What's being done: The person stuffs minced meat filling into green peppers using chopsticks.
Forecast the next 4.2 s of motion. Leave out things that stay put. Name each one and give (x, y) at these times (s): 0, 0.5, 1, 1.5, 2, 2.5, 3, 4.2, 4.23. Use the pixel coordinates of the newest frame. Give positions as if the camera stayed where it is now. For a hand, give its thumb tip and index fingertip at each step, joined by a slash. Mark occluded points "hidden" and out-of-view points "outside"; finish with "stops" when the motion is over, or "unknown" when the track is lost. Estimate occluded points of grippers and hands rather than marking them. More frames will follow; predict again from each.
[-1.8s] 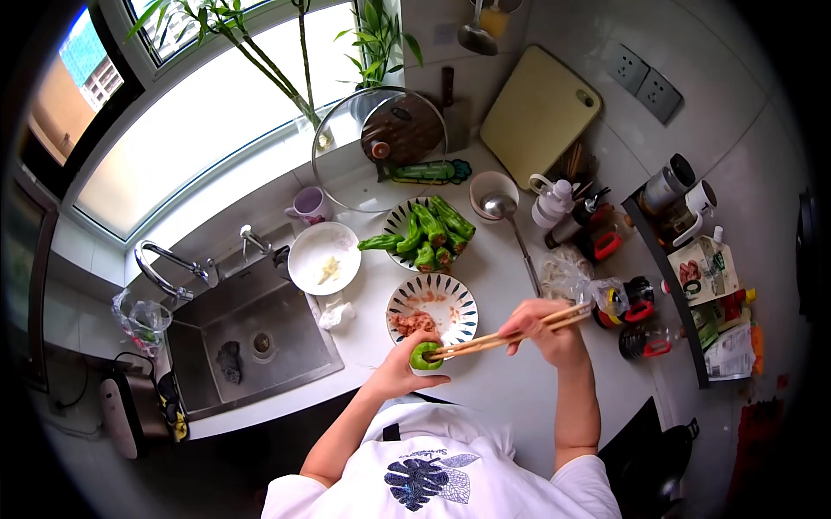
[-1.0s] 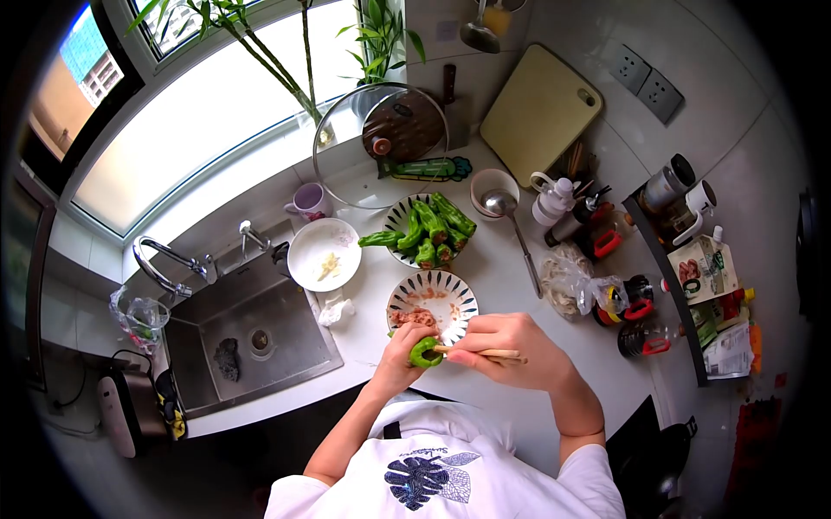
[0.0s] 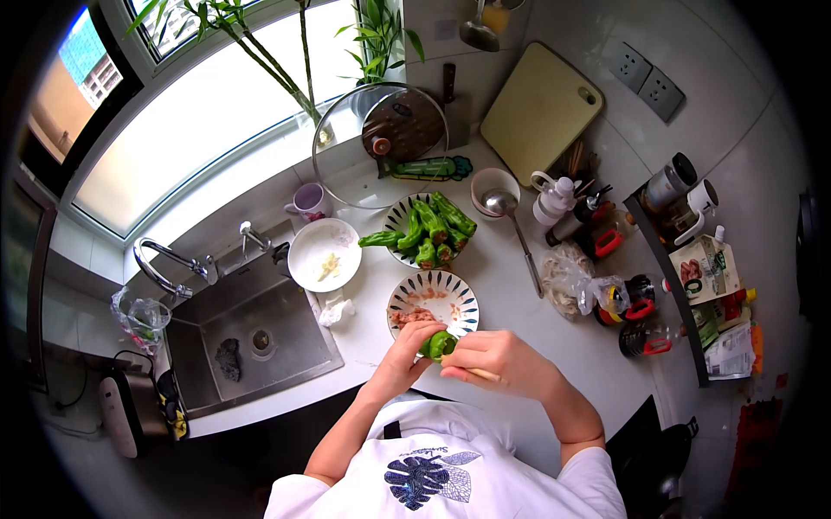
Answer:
hollowed green pepper: (438, 345) (414, 339) (370, 335) (382, 326) (378, 330) (403, 319) (407, 317) (417, 339) (416, 339)
pair of wooden chopsticks: (473, 368) (520, 346) (486, 319) (466, 309) (460, 303) (509, 317) (494, 329) (488, 314) (490, 316)
left hand: (433, 361)/(443, 328) (406, 350)/(415, 322) (383, 346)/(368, 321) (396, 339)/(380, 316) (390, 341)/(375, 319) (409, 330)/(400, 305) (426, 320)/(407, 299) (419, 348)/(431, 323) (419, 347)/(429, 321)
right hand: (447, 375)/(460, 367) (518, 355)/(515, 350) (493, 311)/(485, 311) (475, 299)/(467, 304) (483, 292)/(469, 298) (549, 296)/(520, 311) (533, 319)/(504, 325) (471, 299)/(472, 315) (474, 300)/(474, 316)

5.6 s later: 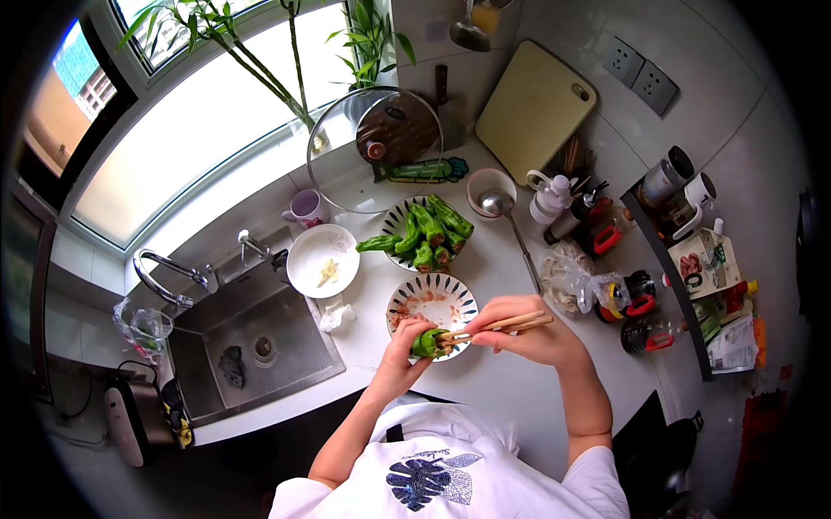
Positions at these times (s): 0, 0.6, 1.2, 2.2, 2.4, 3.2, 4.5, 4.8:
hollowed green pepper: (428, 343) (427, 342) (421, 344) (414, 340) (400, 339) (376, 334) (357, 340) (353, 349)
pair of wooden chopsticks: (493, 328) (487, 328) (507, 330) (494, 335) (504, 327) (493, 316) (466, 315) (478, 314)
left hand: (431, 357)/(433, 326) (430, 357)/(432, 325) (424, 359)/(427, 327) (417, 355)/(420, 322) (407, 353)/(407, 321) (394, 345)/(373, 302) (381, 339)/(361, 321) (349, 336)/(344, 327)
right hand: (479, 338)/(471, 330) (469, 342)/(462, 331) (517, 339)/(500, 308) (485, 346)/(474, 338) (511, 338)/(504, 331) (487, 317)/(487, 312) (456, 309)/(458, 310) (468, 310)/(468, 310)

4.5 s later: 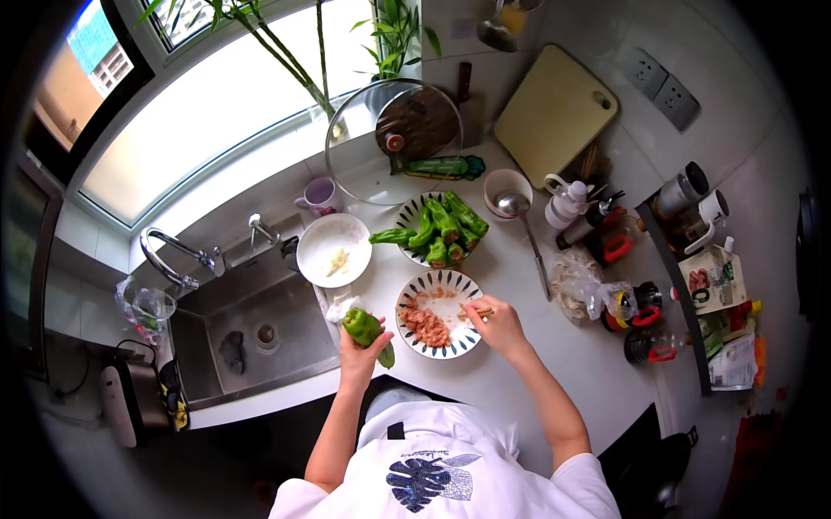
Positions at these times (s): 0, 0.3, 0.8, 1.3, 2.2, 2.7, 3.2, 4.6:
hollowed green pepper: (366, 332) (361, 341) (361, 328) (365, 325) (410, 322) (434, 338) (440, 356) (427, 342)
pair of wooden chopsticks: (478, 314) (489, 314) (472, 314) (467, 313) (501, 348) (493, 324) (484, 329) (504, 344)
left hand: (391, 333)/(372, 313) (358, 328)/(353, 318) (359, 321)/(353, 305) (377, 331)/(359, 310) (433, 336)/(410, 307) (436, 351)/(430, 319) (443, 380)/(446, 343) (436, 360)/(431, 328)
right hand: (469, 308)/(470, 308) (480, 310)/(479, 309) (477, 304)/(469, 307) (476, 300)/(465, 305) (531, 342)/(504, 345) (470, 315)/(467, 323) (453, 341)/(458, 344) (489, 336)/(480, 343)

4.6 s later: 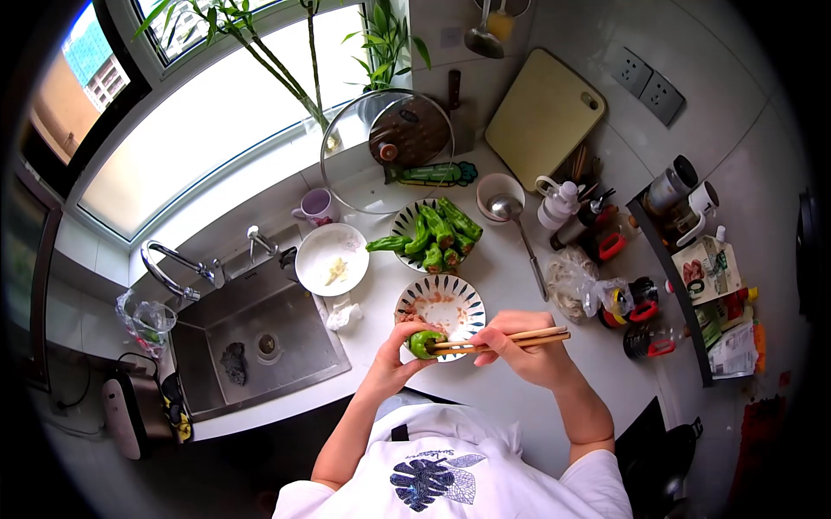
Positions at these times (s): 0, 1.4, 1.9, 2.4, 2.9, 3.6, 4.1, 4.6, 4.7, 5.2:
hollowed green pepper: (426, 344) (434, 366) (431, 366) (429, 367) (407, 361) (392, 353) (392, 350) (408, 331) (417, 331) (421, 329)
pair of wooden chopsticks: (500, 341) (464, 351) (505, 347) (452, 341) (520, 295) (484, 340) (467, 328) (518, 311) (520, 315) (459, 343)
left hand: (435, 361)/(429, 330) (431, 384)/(442, 347) (431, 386)/(442, 349) (424, 388)/(435, 351) (408, 382)/(414, 347) (400, 367)/(389, 339) (401, 363)/(389, 334) (422, 349)/(406, 316) (431, 348)/(416, 313) (439, 348)/(419, 310)
right hand: (485, 333)/(477, 341) (440, 354)/(443, 355) (469, 359)/(476, 359) (432, 349)/(432, 347) (510, 290)/(502, 304) (485, 330)/(477, 334) (472, 319)/(461, 323) (537, 298)/(515, 305) (534, 301)/(516, 309) (461, 374)/(464, 359)

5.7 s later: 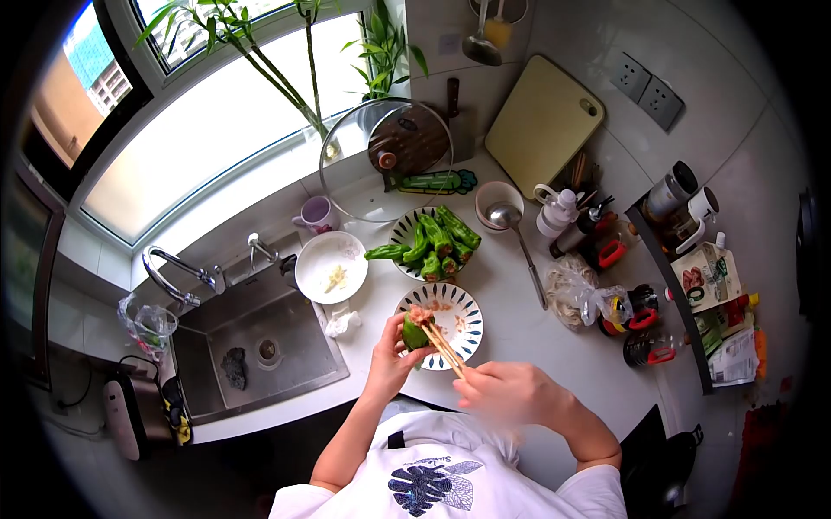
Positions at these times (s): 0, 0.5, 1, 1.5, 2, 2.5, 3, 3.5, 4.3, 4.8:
hollowed green pepper: (415, 333) (414, 328) (424, 338) (417, 337) (424, 338) (435, 363) (426, 361) (409, 362) (402, 344) (400, 347)
pair of wooden chopsticks: (452, 359) (504, 349) (498, 349) (525, 324) (520, 342) (479, 320) (479, 322) (505, 326) (474, 375) (478, 375)
left hand: (433, 348)/(414, 316) (434, 344)/(411, 311) (427, 351)/(420, 322) (428, 353)/(411, 322) (435, 355)/(418, 321) (436, 385)/(440, 346) (445, 380)/(441, 347) (428, 379)/(422, 346) (424, 346)/(403, 325) (418, 345)/(399, 329)
right hand: (465, 396)/(461, 383) (538, 353)/(517, 352) (490, 337)/(479, 344) (556, 309)/(529, 320) (542, 329)/(519, 340) (457, 319)/(456, 335) (456, 323)/(452, 333) (546, 301)/(520, 320) (465, 369)/(458, 368) (468, 366)/(465, 365)

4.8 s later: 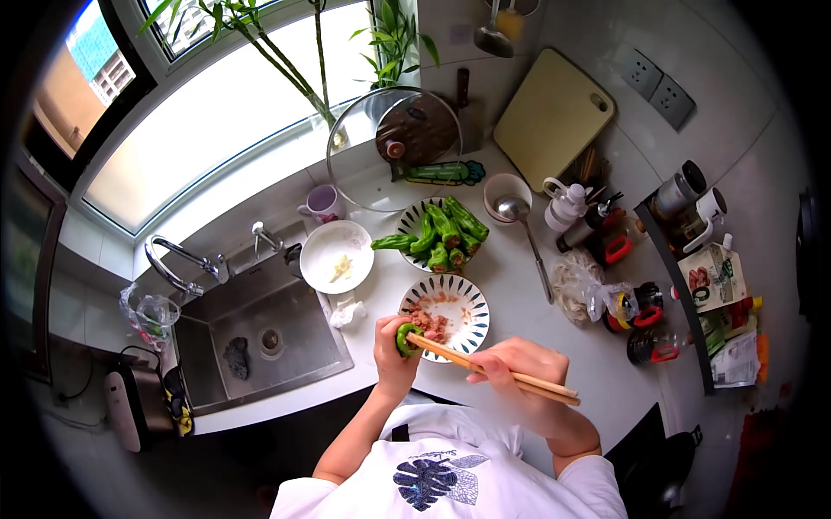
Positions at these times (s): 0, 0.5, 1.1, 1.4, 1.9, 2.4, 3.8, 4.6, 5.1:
hollowed green pepper: (408, 339) (421, 348) (422, 365) (412, 366) (400, 362) (401, 367) (383, 349) (378, 343) (373, 343)
pair of wooden chopsticks: (491, 370) (490, 363) (487, 336) (463, 345) (425, 350) (425, 367) (482, 321) (477, 330) (474, 332)
left hand: (426, 337)/(407, 320) (441, 349)/(425, 328) (442, 382)/(437, 353) (431, 376)/(425, 353) (418, 371)/(410, 350) (414, 374)/(418, 356) (397, 358)/(378, 336) (398, 351)/(379, 335) (392, 350)/(373, 330)
right hand: (481, 360)/(477, 360) (469, 353)/(474, 357) (473, 329)/(468, 338) (447, 341)/(443, 350) (407, 347)/(407, 346) (408, 377)/(411, 370) (490, 310)/(481, 315) (478, 323)/(469, 328) (481, 321)/(471, 328)

